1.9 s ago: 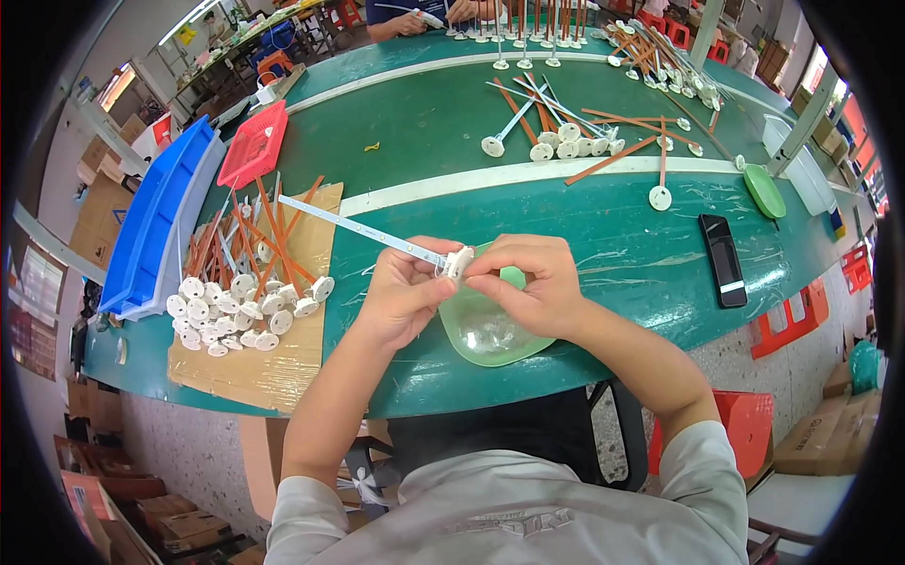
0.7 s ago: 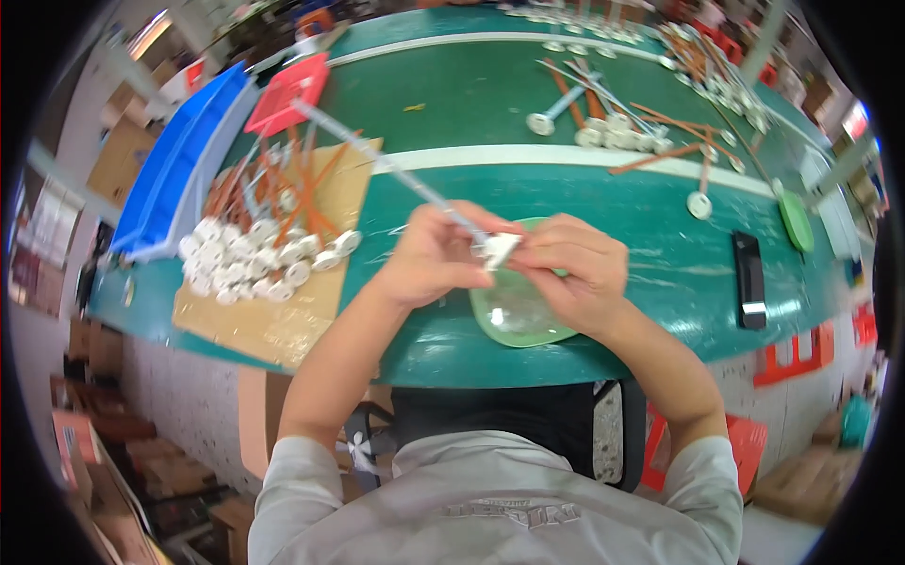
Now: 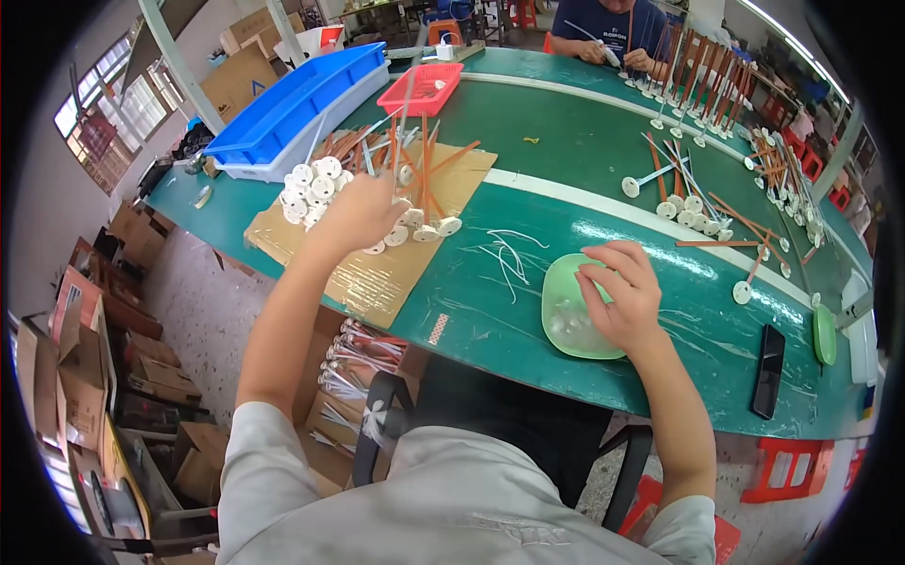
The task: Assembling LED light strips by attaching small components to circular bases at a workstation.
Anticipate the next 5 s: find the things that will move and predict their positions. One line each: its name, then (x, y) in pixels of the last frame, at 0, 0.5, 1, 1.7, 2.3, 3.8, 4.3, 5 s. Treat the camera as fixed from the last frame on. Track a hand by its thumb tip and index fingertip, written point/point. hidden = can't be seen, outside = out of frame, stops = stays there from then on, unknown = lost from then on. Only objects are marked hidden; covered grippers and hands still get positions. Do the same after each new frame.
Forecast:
LED strip with round white base: hidden hidden hidden (685, 178) (586, 162) (537, 163) (538, 162) (509, 196)
left hand: (404, 209)/(394, 191) (485, 219)/(460, 207) (572, 229)/(555, 232) (590, 258)/(579, 258) (591, 235)/(599, 218) (580, 227)/(580, 215) (580, 231)/(582, 217) (580, 243)/(583, 210)
right hand: (586, 274)/(587, 268) (576, 283)/(578, 275) (583, 280)/(586, 271) (693, 208)/(694, 195) (607, 251)/(608, 234) (568, 324)/(565, 303) (573, 318)/(566, 306) (591, 282)/(593, 275)

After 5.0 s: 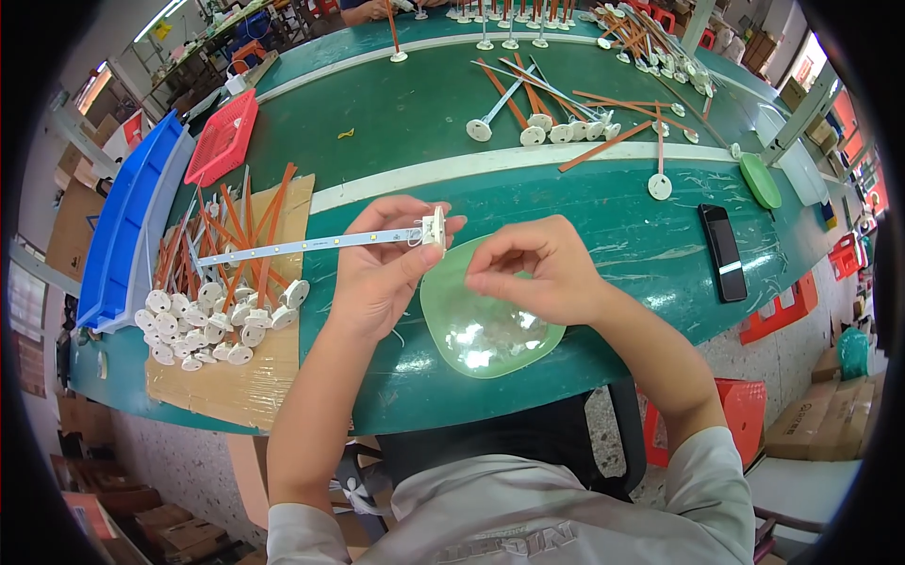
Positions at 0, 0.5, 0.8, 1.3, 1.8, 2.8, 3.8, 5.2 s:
LED strip with round white base: (322, 243) (340, 252) (329, 250) (334, 239) (332, 254) (257, 153) hidden hidden
left hand: (437, 250)/(422, 202) (448, 268)/(433, 214) (452, 273)/(433, 220) (449, 278)/(436, 221) (457, 268)/(438, 235) (362, 219)/(360, 197) (416, 219)/(391, 218) (244, 315)/(248, 288)
right hand: (475, 284)/(473, 275) (482, 259)/(477, 250) (476, 266)/(472, 255) (479, 265)/(479, 260) (485, 254)/(486, 248) (477, 261)/(480, 249) (470, 279)/(472, 275) (484, 266)/(484, 269)

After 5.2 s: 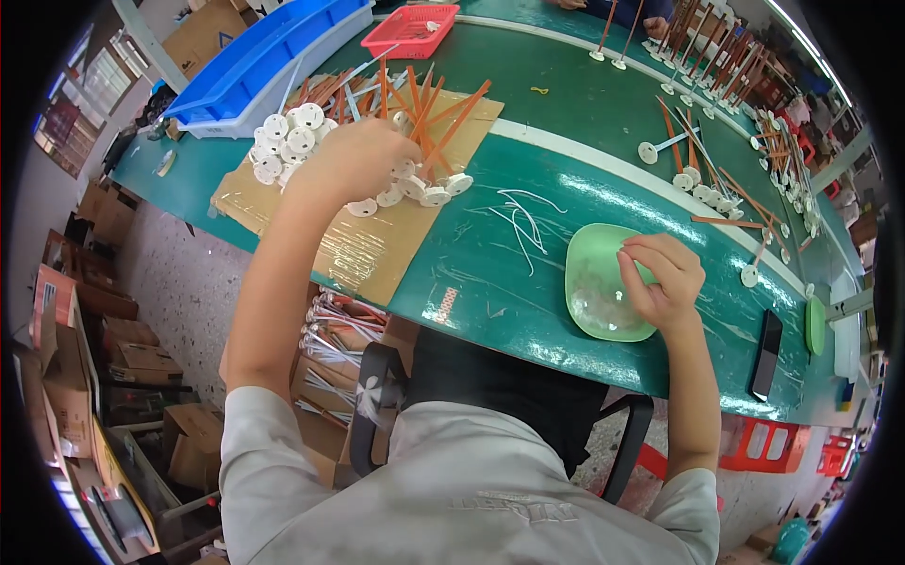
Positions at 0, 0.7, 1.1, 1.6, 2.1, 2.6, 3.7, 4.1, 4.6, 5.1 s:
LED strip with round white base: (385, 102) (651, 183) (635, 202) (628, 210) (629, 196) (358, 83) hidden hidden hidden hidden
LED strip with round white base: hidden hidden hidden hidden hidden hidden (691, 136) (465, 75) (470, 74) (425, 106)
left hand: (388, 176)/(406, 156) (604, 250)/(626, 213) (594, 273)/(623, 224) (588, 279)/(617, 233) (591, 270)/(618, 232) (378, 136)/(381, 121) (538, 162)/(535, 147) (547, 196)/(537, 181) (564, 195)/(557, 187) (577, 214)/(571, 200)
right hand: (629, 250)/(632, 251) (620, 253)/(641, 233) (613, 273)/(628, 252) (606, 281)/(625, 262) (606, 287)/(619, 268) (612, 249)/(617, 243) (713, 158)/(715, 158) (522, 108)/(524, 93) (467, 92)/(470, 103) (408, 147)/(426, 160)

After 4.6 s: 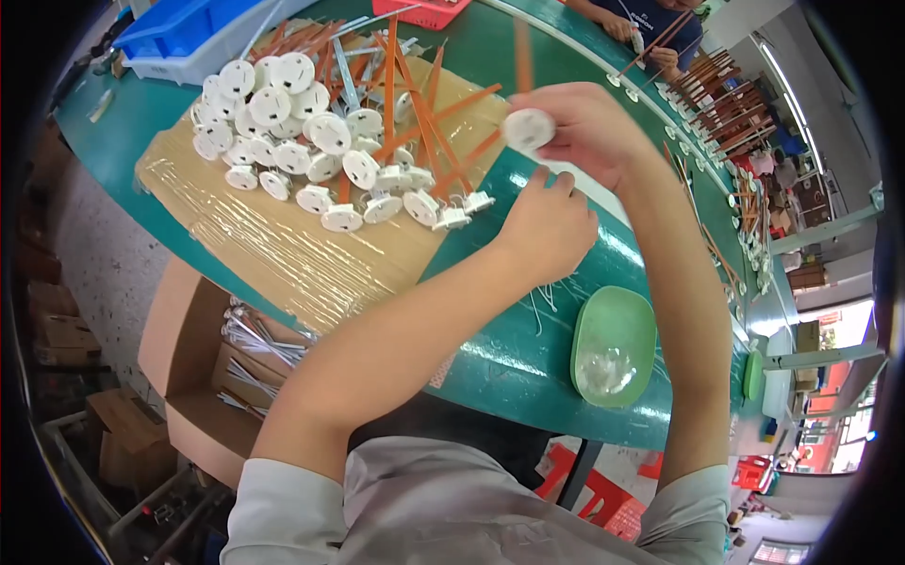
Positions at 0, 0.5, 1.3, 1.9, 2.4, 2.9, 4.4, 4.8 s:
LED strip with round white base: (525, 78) (452, 97) hidden hidden hidden hidden hidden hidden
LED strip with round white base: hidden hidden (690, 203) (727, 217) (698, 189) (680, 169) (645, 167) (650, 152)
left hand: (575, 239)/(568, 227) (583, 262)/(580, 245) (566, 222)/(546, 182) (591, 242)/(587, 219) (657, 288)/(654, 285) (637, 284)/(640, 279) (642, 296)/(649, 259) (641, 314)/(656, 279)
right hand: (516, 99)/(509, 111) (417, 146)/(433, 166) (701, 228)/(713, 224) (723, 234)/(729, 234) (687, 251)/(691, 240) (647, 307)/(668, 306) (601, 360)/(596, 351) (609, 350)/(601, 340)

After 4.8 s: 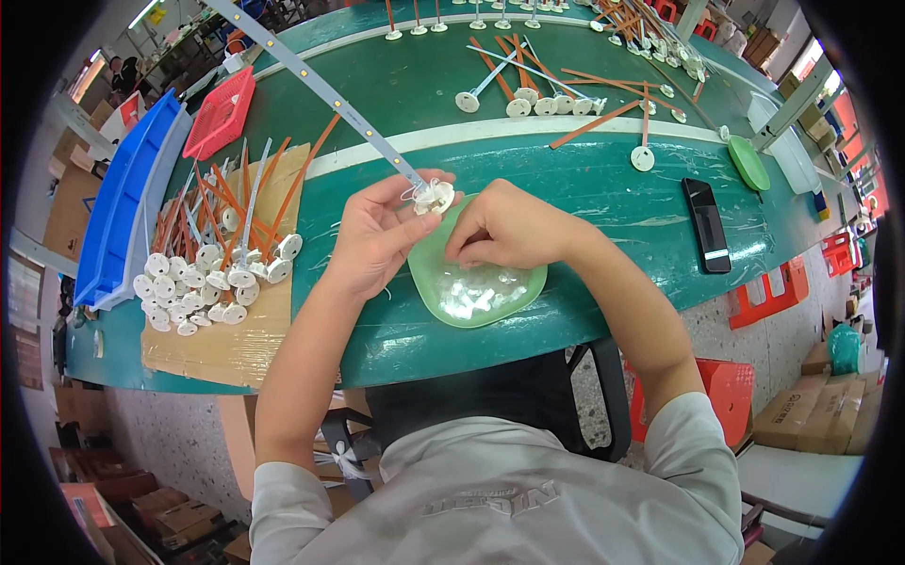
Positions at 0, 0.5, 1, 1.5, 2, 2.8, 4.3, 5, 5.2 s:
LED strip with round white base: (337, 102) (299, 192) (297, 193) (307, 201) (321, 209) (315, 198) (169, 227) hidden hidden
left hand: (437, 218)/(440, 174) (388, 183)/(385, 147) (391, 189)/(389, 154) (409, 224)/(400, 166) (397, 239)/(395, 174) (401, 241)/(409, 179) (213, 269)/(191, 275) (488, 120)/(460, 118) (425, 136)/(399, 141)
right hand: (472, 263)/(456, 260) (456, 218)/(448, 212) (459, 197)/(436, 190) (448, 200)/(444, 189) (443, 224)/(436, 216) (441, 231)/(439, 218) (437, 224)/(435, 205) (268, 429)/(263, 415) (329, 327)/(303, 315)

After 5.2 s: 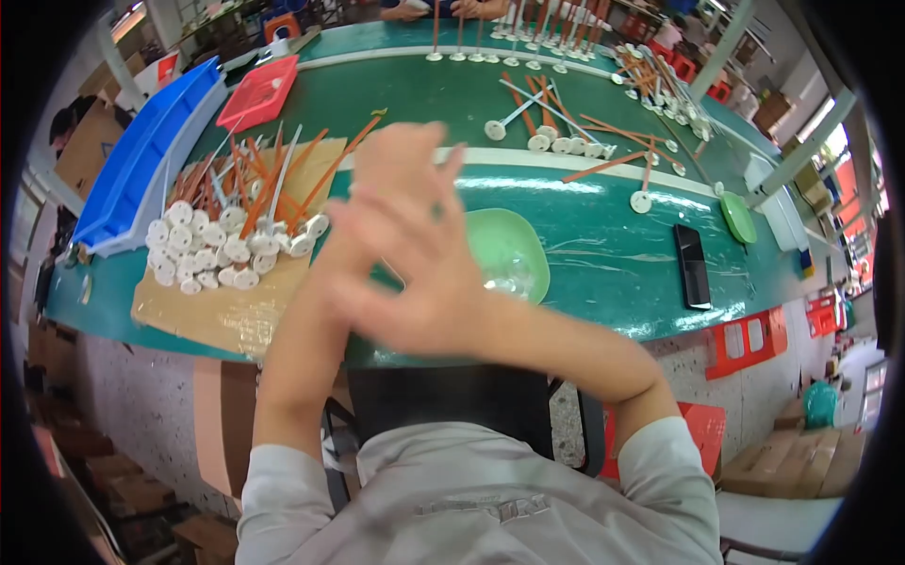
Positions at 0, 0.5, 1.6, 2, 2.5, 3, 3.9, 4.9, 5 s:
LED strip with round white base: (557, 113) (537, 107) (464, 135) (423, 125) (422, 140) (433, 149) (408, 150) (348, 168) (346, 168)
left hand: (457, 154)/(432, 154) (385, 176)/(371, 186) (450, 235)/(475, 209) (433, 204)/(451, 190) (458, 238)/(453, 205) (444, 218)/(447, 205) (445, 210)/(433, 181) (445, 227)/(438, 190) (446, 229)/(439, 192)
right hand: (354, 299)/(340, 278) (554, 118)/(559, 118) (456, 130)/(456, 127) (450, 226)/(456, 200) (464, 234)/(468, 216) (461, 230)/(462, 216) (461, 272)/(458, 257) (470, 280)/(461, 272) (471, 269)/(462, 261)

